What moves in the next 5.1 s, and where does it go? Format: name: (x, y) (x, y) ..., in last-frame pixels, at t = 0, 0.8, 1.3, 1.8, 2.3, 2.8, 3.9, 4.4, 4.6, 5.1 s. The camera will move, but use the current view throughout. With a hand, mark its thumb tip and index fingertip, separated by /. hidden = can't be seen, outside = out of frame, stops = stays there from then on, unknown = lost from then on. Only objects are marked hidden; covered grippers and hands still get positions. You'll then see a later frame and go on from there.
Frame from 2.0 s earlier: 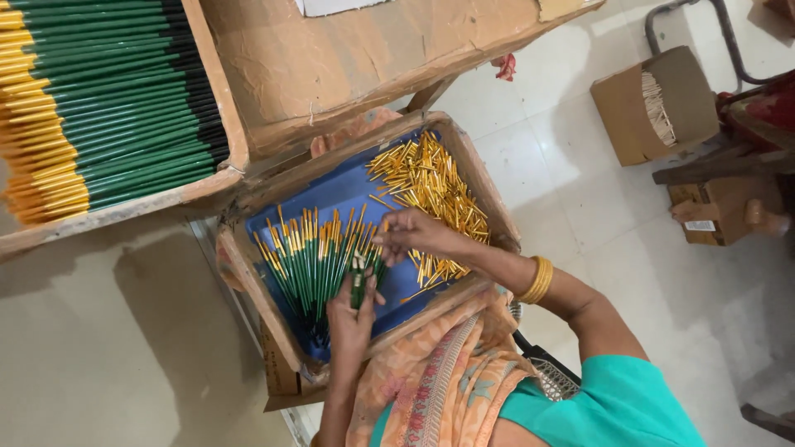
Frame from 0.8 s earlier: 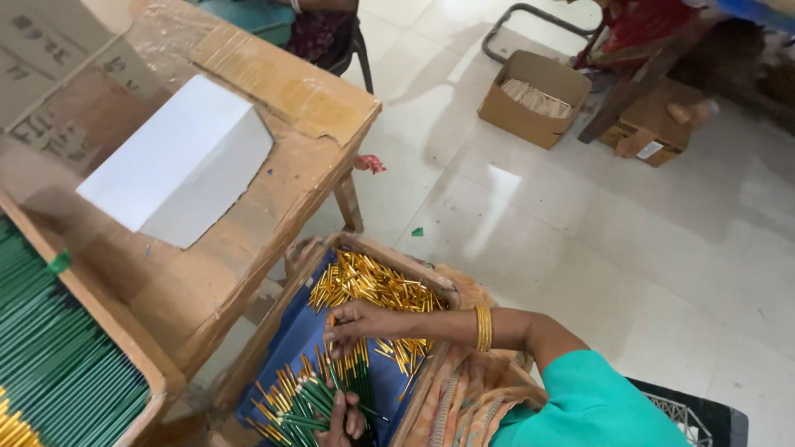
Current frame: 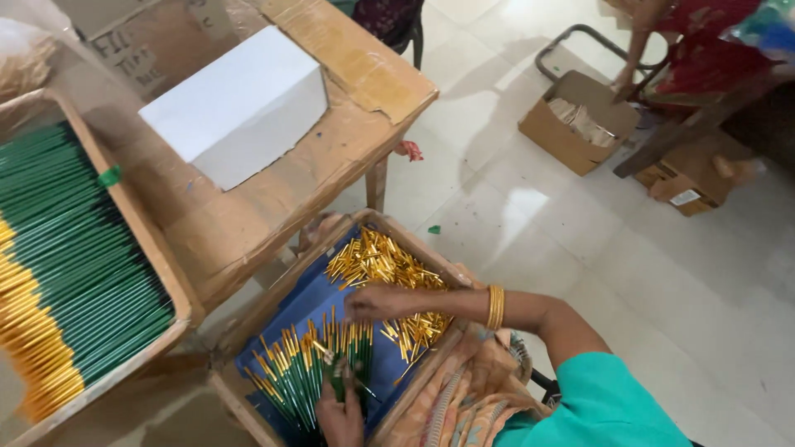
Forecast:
small bunch of green brush handles: (338, 376) (325, 392) (329, 376) (333, 381) (331, 389) (342, 384) (319, 422) (327, 403) (327, 397) (338, 385)
gold ferrule brush tip: hidden hidden (343, 297) (348, 327) (344, 329) (342, 325) hidden hidden hidden hidden
left hand: (347, 372)/(344, 359) (345, 384)/(331, 368) (344, 371)/(343, 357) (355, 368)/(353, 359) (348, 375)/(349, 364) (355, 370)/(350, 362) (331, 403)/(334, 391) (344, 391)/(346, 383) (346, 385)/(350, 376) (354, 382)/(355, 372)
right hand: (350, 324)/(354, 319) (347, 281)/(344, 266) (343, 301)/(345, 307) (343, 325)/(348, 329) (342, 330)/(344, 339) (339, 328)/(343, 337) (307, 259)/(297, 226) (355, 170)/(342, 142) (376, 161)/(364, 129) (372, 235)/(365, 222)

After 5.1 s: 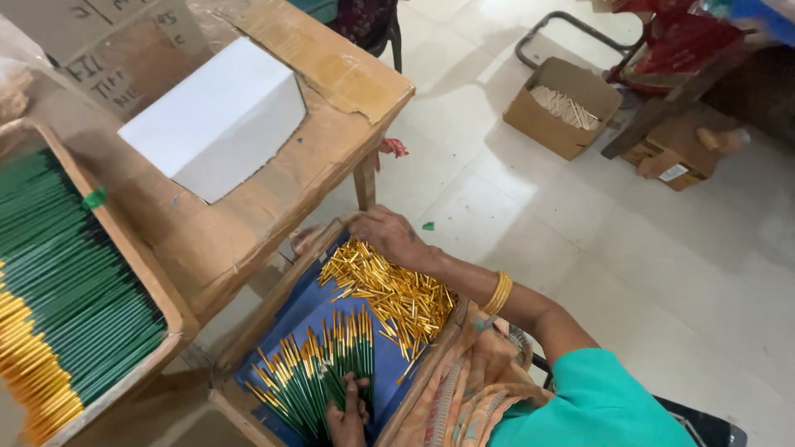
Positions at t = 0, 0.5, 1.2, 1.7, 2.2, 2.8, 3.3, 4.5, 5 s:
small bunch of green brush handles: (335, 389) (328, 403) (330, 405) (316, 406) (316, 398) (324, 396) (332, 397) (332, 396) (337, 412)
gold ferrule brush tip: hidden hidden hidden hidden (324, 303) (332, 320) (338, 324) hidden hidden
left hand: (352, 385)/(352, 375) (342, 395)/(341, 384) (343, 397)/(343, 387) (332, 388)/(322, 374) (336, 381)/(337, 366) (342, 375)/(346, 362) (346, 372)/(353, 363) (349, 379)/(348, 368) (349, 403)/(352, 390)
right hand: (358, 234)/(350, 221) (395, 227)/(409, 237) (344, 309)/(338, 304) (345, 309)/(330, 310) (327, 306)/(330, 301) (331, 312)/(331, 319) (336, 330)/(343, 335) (329, 335)/(336, 336) (339, 300)/(330, 291)

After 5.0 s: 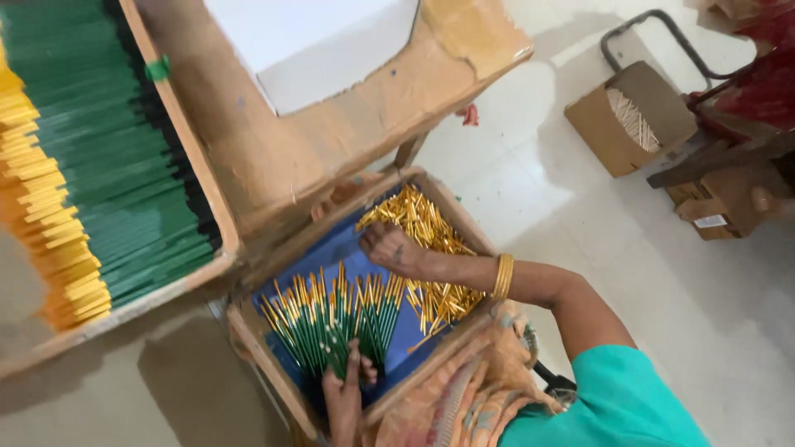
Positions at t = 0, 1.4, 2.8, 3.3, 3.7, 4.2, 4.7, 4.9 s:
small bunch of green brush handles: (338, 356) (332, 358) (335, 356) (336, 339) (341, 337) (332, 353) (339, 333) (347, 332)
gold ferrule brush tip: hidden hidden hidden (355, 257) (366, 275) hidden hidden hidden
gold ferrule brush tip: hidden hidden hidden hidden hidden hidden (364, 237) (371, 270)
left hand: (352, 352)/(357, 341) (346, 352)/(350, 342) (347, 347)/(349, 335) (355, 336)/(353, 319) (360, 334)/(364, 320) (346, 347)/(348, 334) (357, 330)/(357, 312) (362, 328)/(370, 309)
right hand: (375, 251)/(369, 239) (377, 234)/(365, 223) (373, 244)/(358, 234) (354, 257)/(358, 251) (365, 278)/(367, 282) (375, 235)/(361, 221) (366, 248)/(374, 247) (371, 261)/(370, 264)

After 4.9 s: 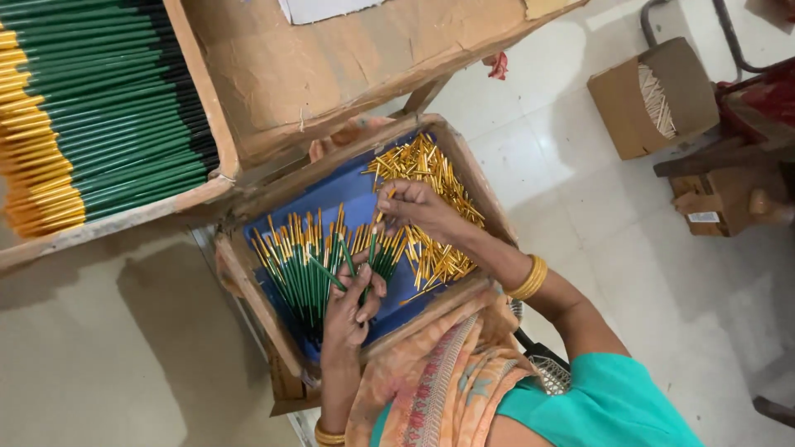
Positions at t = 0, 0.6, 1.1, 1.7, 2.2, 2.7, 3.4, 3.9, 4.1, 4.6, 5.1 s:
small bunch of green brush handles: (348, 271) (351, 274) (349, 279) (349, 281) (337, 278) (335, 251) (373, 244) (376, 245) (374, 246) hidden hidden
left hand: (365, 269)/(375, 251) (356, 279)/(356, 267) (355, 281)/(351, 263) (373, 267)/(377, 261) (347, 271)/(341, 268) (343, 260)/(349, 251) (367, 257)/(379, 245) (369, 259)/(376, 248) (376, 256)/(376, 249) (370, 267)/(371, 264) (330, 287)/(309, 275)
right hand: (383, 201)/(381, 204) (365, 217)/(369, 219) (372, 183)/(373, 178) (382, 223)/(382, 230) (391, 210)/(385, 196) (378, 186)/(377, 191) (404, 193)/(398, 199) (401, 209)/(400, 215) (396, 211)/(397, 216) (391, 238)/(385, 243) (393, 222)/(407, 221)

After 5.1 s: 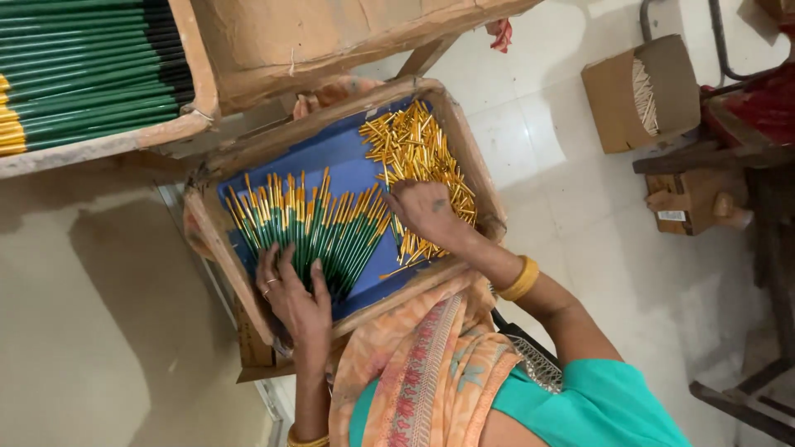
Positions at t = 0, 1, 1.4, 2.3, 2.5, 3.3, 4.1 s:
fan of gold-tipped green paintbrushes: (308, 240) (298, 233) (275, 229) (281, 213) (340, 178) stops
left hand: (314, 260)/(292, 246) (363, 242)/(375, 211) (319, 253)/(326, 216) (341, 224)/(345, 200) (367, 156)/(381, 124) outside outside
right hand: (385, 198)/(399, 199) (405, 242)/(399, 235) (404, 257)/(393, 250) outside outside outside outside

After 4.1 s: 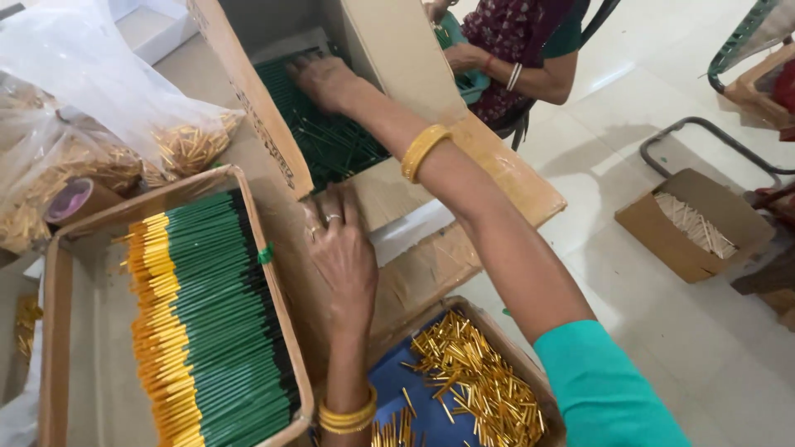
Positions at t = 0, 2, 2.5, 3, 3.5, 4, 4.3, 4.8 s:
thick bundle of green brush handles: hidden hidden (342, 99) (345, 293) (384, 424) outside outside outside
open cardboard carton with handwriting: (335, 99) (322, 100) (320, 146) (311, 195) hidden hidden hidden hidden
left hand: (348, 221)/(344, 186) (337, 192)/(331, 169) (351, 210)/(310, 170) (384, 320)/(317, 294) outside/(398, 403) outside outside outside
right hand: (314, 96)/(287, 61) (259, 41)/(255, 33) (364, 135)/(365, 101) (346, 320)/(339, 283) outside outside outside outside

